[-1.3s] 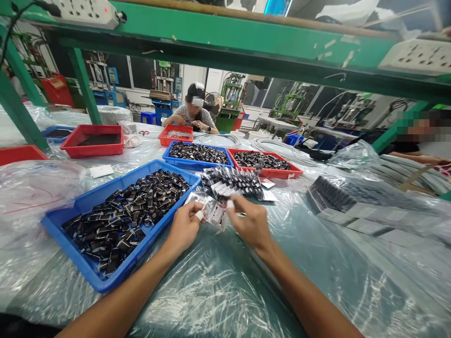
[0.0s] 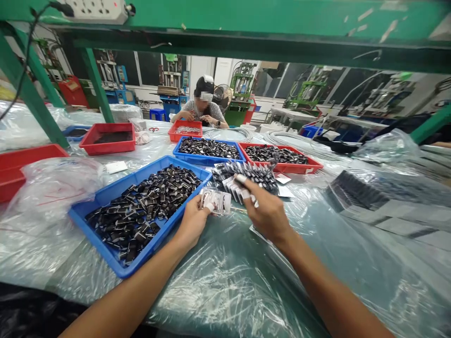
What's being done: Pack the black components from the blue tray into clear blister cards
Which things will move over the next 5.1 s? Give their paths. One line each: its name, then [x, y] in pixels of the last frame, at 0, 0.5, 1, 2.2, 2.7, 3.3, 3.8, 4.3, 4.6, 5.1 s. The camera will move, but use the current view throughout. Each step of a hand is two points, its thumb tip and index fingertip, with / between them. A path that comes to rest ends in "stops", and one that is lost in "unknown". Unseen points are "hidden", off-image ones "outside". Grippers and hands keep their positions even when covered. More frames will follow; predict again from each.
thin wooden stick: hidden hidden hidden hidden hidden [265, 192] [272, 180] [271, 197] [279, 198] [265, 199]
bunch of clear blister cards: [215, 201] [214, 201] [216, 206] [204, 196] [203, 199] stops
bunch of clear blister cards: hidden hidden hidden [222, 219] [222, 220] [227, 215] [241, 241] [237, 244] [239, 241] [231, 242]
left hand: [220, 201]/[217, 197] [227, 203]/[225, 195] [229, 213]/[224, 203] [214, 222]/[219, 200] [219, 224]/[216, 229] [225, 221]/[224, 225] [238, 261]/[240, 225] [241, 251]/[238, 233] [238, 250]/[235, 231] [230, 248]/[228, 230]
right hand: [239, 192]/[230, 173] [234, 210]/[223, 201] [240, 209]/[227, 196] [270, 206]/[265, 206] [275, 209]/[271, 209] [270, 217]/[266, 205] [261, 200]/[254, 207] [251, 196]/[251, 224] [252, 203]/[251, 221] [239, 197]/[237, 216]

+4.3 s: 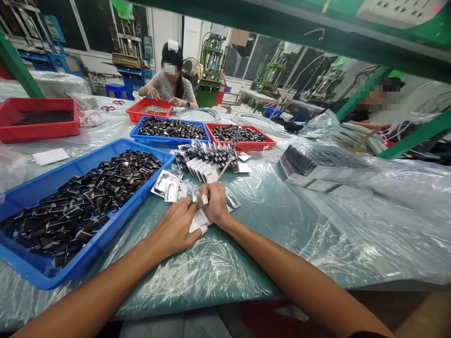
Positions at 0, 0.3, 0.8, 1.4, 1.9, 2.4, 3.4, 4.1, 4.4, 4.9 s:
thin wooden stick: [223, 172] [229, 171] [219, 175] [224, 175] [213, 179] hidden hidden [219, 177] stops
bunch of clear blister cards: [200, 221] [201, 218] [194, 220] [194, 218] [192, 216] [195, 195] [182, 183] [177, 184] stops
left hand: [201, 227]/[200, 211] [198, 227]/[198, 209] [192, 226]/[191, 210] [194, 226]/[189, 209] [192, 224]/[187, 216] [186, 200]/[185, 186] [174, 184]/[176, 180] [179, 186]/[177, 176] [173, 179]/[172, 176] [177, 189]/[171, 175]
right hand: [206, 174]/[209, 200] [207, 180]/[206, 198] [196, 176]/[195, 195] [199, 173]/[198, 193] [186, 190]/[190, 210] [220, 177]/[218, 170] [181, 176]/[175, 163] [185, 190]/[178, 170] [160, 150]/[149, 128] [184, 193]/[176, 180]

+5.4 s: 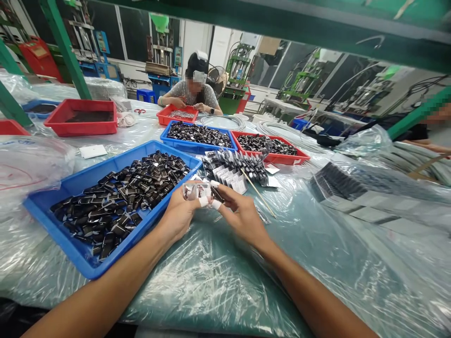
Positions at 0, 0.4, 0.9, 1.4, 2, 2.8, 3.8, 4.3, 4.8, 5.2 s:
thin wooden stick: [258, 192] [255, 188] [253, 184] [259, 172] [277, 180] [300, 191] [275, 204] [271, 204] [269, 190] [262, 194]
bunch of clear blister cards: hidden [216, 223] [218, 230] [210, 211] [230, 232] [234, 240] [231, 231] [231, 231] [226, 228] [224, 230]
left hand: [212, 202]/[204, 186] [217, 220]/[219, 199] [217, 237]/[220, 231] [209, 211]/[214, 210] [222, 239]/[231, 221] [229, 248]/[231, 231] [233, 235]/[231, 222] [233, 235]/[230, 224] [223, 236]/[224, 219] [225, 235]/[222, 222]
right hand: [215, 201]/[211, 185] [212, 151]/[207, 126] [264, 193]/[260, 195] [255, 189]/[256, 188] [270, 187]/[261, 204] [265, 194]/[272, 220] [245, 196]/[250, 221] [239, 208]/[253, 227] [239, 184]/[243, 207] [231, 202]/[246, 223]

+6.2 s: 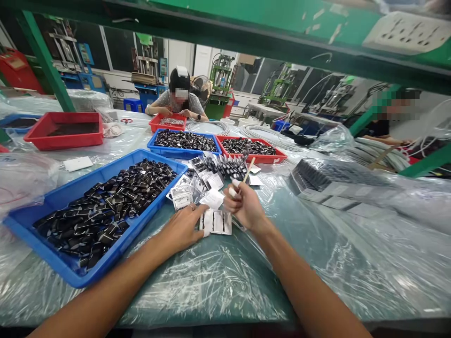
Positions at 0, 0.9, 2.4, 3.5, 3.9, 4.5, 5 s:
bunch of clear blister cards: [216, 222] [200, 196] [190, 193] [187, 187] [188, 189] [186, 191] [188, 193]
small black component: hidden hidden hidden hidden hidden [200, 187] [157, 153]
left hand: [204, 231]/[209, 209] [203, 196]/[203, 194] [201, 197]/[198, 187] [189, 189]/[189, 181] [199, 193]/[194, 181] [198, 194]/[189, 187] [192, 196]/[189, 184]
right hand: [230, 183]/[238, 197] [205, 201]/[201, 189] [198, 200]/[194, 185] [196, 177]/[189, 169] [199, 199]/[196, 188] [207, 193]/[198, 186] [169, 157]/[154, 145]

